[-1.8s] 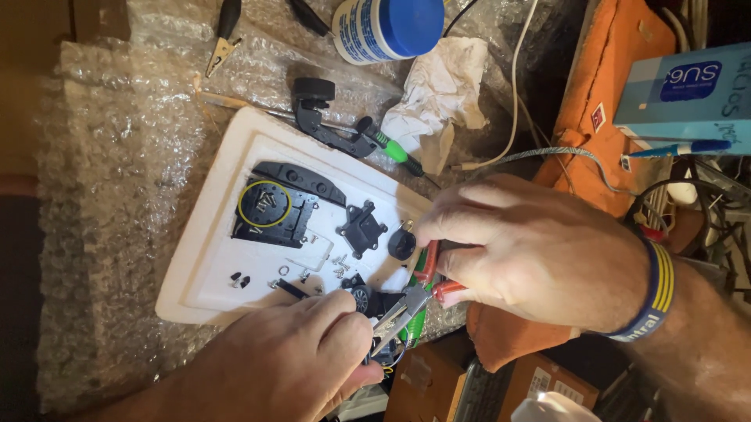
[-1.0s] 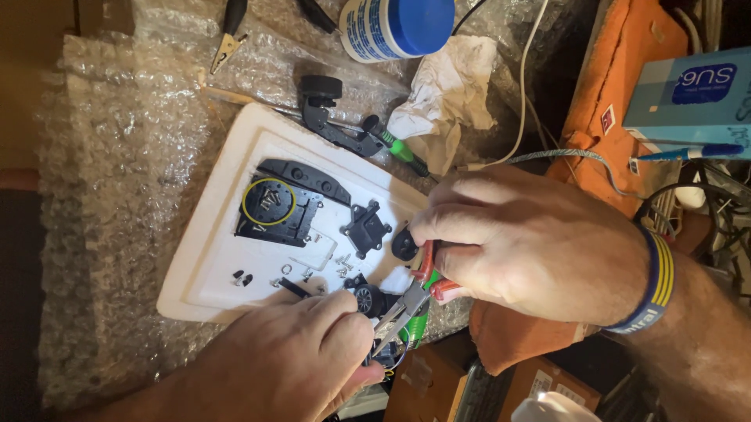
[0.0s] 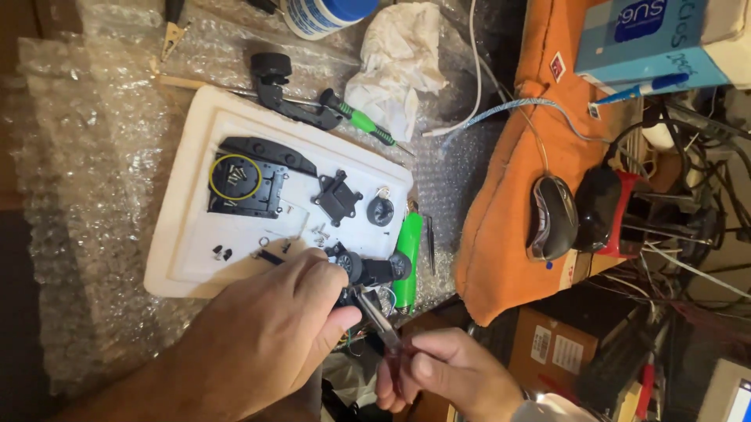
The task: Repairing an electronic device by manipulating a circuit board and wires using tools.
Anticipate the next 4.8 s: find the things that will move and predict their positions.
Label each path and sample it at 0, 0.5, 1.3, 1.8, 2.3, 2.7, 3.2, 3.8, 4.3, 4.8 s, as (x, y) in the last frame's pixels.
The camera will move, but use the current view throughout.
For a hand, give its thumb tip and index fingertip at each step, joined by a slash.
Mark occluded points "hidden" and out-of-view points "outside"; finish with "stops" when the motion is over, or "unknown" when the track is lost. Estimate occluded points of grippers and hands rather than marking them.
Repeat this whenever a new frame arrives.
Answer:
red-handled needle-nose pliers: (391, 340) (386, 333) (372, 334) (394, 348) (411, 279) (397, 264) (389, 264) (386, 264) (387, 265) (383, 260)
left hand: (353, 318)/(329, 301) (356, 323)/(329, 303) (332, 309)/(323, 312) (333, 305)/(323, 311) (338, 311)/(327, 311) (337, 309)/(329, 308) (339, 308)/(320, 316) (333, 305)/(317, 315) (334, 306)/(318, 316) (340, 305)/(321, 316)
right hand: (413, 358)/(411, 397) (405, 349)/(403, 385) (375, 359)/(370, 373) (401, 378)/(389, 367) (455, 267)/(459, 269) (427, 270)/(444, 252) (412, 265)/(424, 245) (415, 270)/(416, 235) (419, 269)/(432, 241) (415, 261)/(429, 250)

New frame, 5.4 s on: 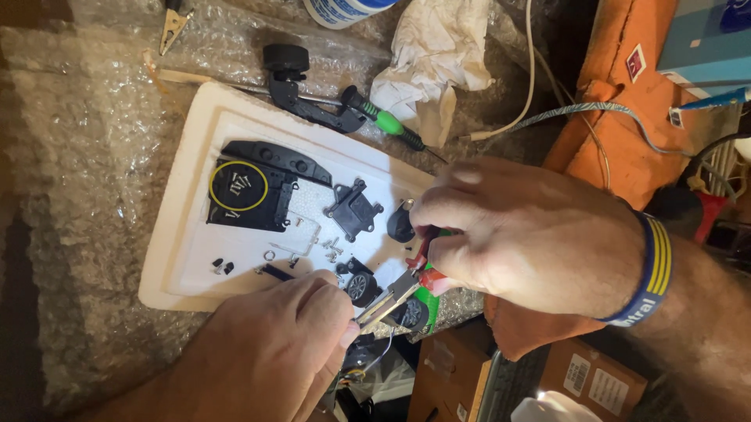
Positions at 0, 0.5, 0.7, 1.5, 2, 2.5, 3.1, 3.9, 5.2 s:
right hand: (438, 281)/(460, 266) (438, 280)/(438, 273) (426, 279)/(451, 258) (440, 291)/(457, 265) (431, 288)/(443, 259) (433, 285)/(447, 264) (436, 288)/(446, 261) (433, 294)/(448, 259) (426, 289)/(438, 260)

